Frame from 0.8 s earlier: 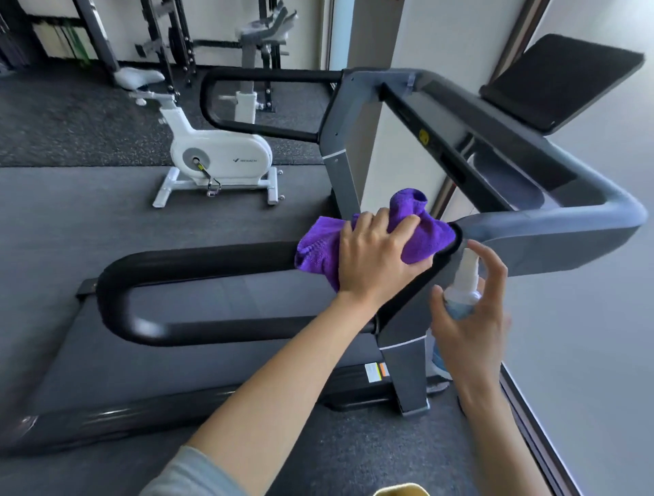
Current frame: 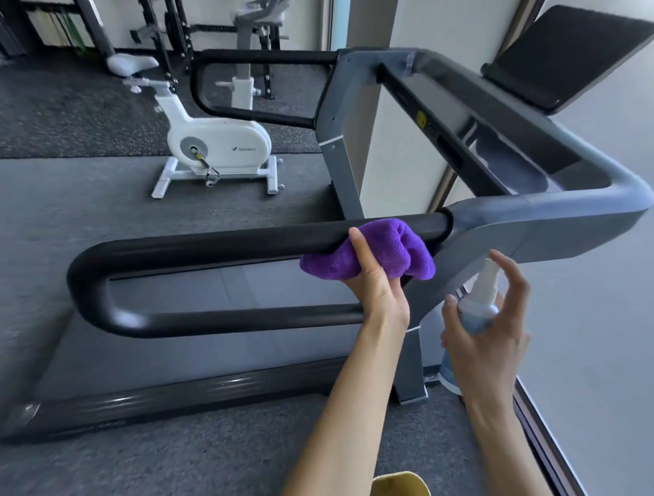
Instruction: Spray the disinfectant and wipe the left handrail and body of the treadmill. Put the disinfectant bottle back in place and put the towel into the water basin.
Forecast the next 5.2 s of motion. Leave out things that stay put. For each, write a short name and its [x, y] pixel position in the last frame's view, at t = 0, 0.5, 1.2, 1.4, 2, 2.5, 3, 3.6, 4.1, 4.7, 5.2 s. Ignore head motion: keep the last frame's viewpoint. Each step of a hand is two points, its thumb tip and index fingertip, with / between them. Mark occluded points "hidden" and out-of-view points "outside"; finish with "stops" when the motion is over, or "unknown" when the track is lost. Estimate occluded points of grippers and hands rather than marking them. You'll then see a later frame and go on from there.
purple towel: [376, 251] [258, 262] [225, 308] [159, 325] [183, 323] [240, 320] [343, 312] [298, 326] [518, 209] [505, 157] [520, 154]
blue and white spray bottle: [474, 322] [398, 304] [346, 309] [346, 312] [362, 320] [376, 326] [433, 339] [438, 326] [608, 245] [576, 150] [575, 148]
left hand: [359, 225]/[352, 229] [230, 232]/[238, 237] [237, 285]/[219, 281] [187, 308]/[147, 288] [206, 344]/[170, 312] [274, 339]/[241, 306] [380, 328]/[344, 300] [331, 334]/[299, 300] [581, 211]/[531, 157] [565, 123]/[512, 120] [563, 120]/[535, 111]
right hand: [446, 297]/[485, 255] [377, 286]/[403, 239] [325, 292]/[341, 247] [326, 296]/[344, 250] [340, 306]/[361, 261] [355, 313]/[372, 271] [412, 325]/[433, 286] [414, 307]/[442, 269] [585, 231]/outside [560, 144]/[617, 82] [599, 115]/outside

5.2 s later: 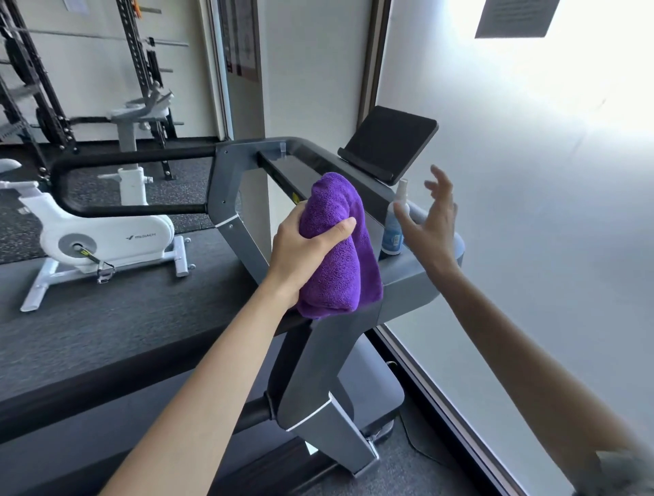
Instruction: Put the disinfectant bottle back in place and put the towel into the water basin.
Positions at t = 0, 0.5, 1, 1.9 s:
purple towel: [337, 248] [401, 265] outside outside
left hand: [355, 222]/[340, 213] [407, 242]/[404, 241] [550, 466]/[543, 461] outside
right hand: [396, 203]/[424, 170] [402, 300]/[400, 282] outside outside

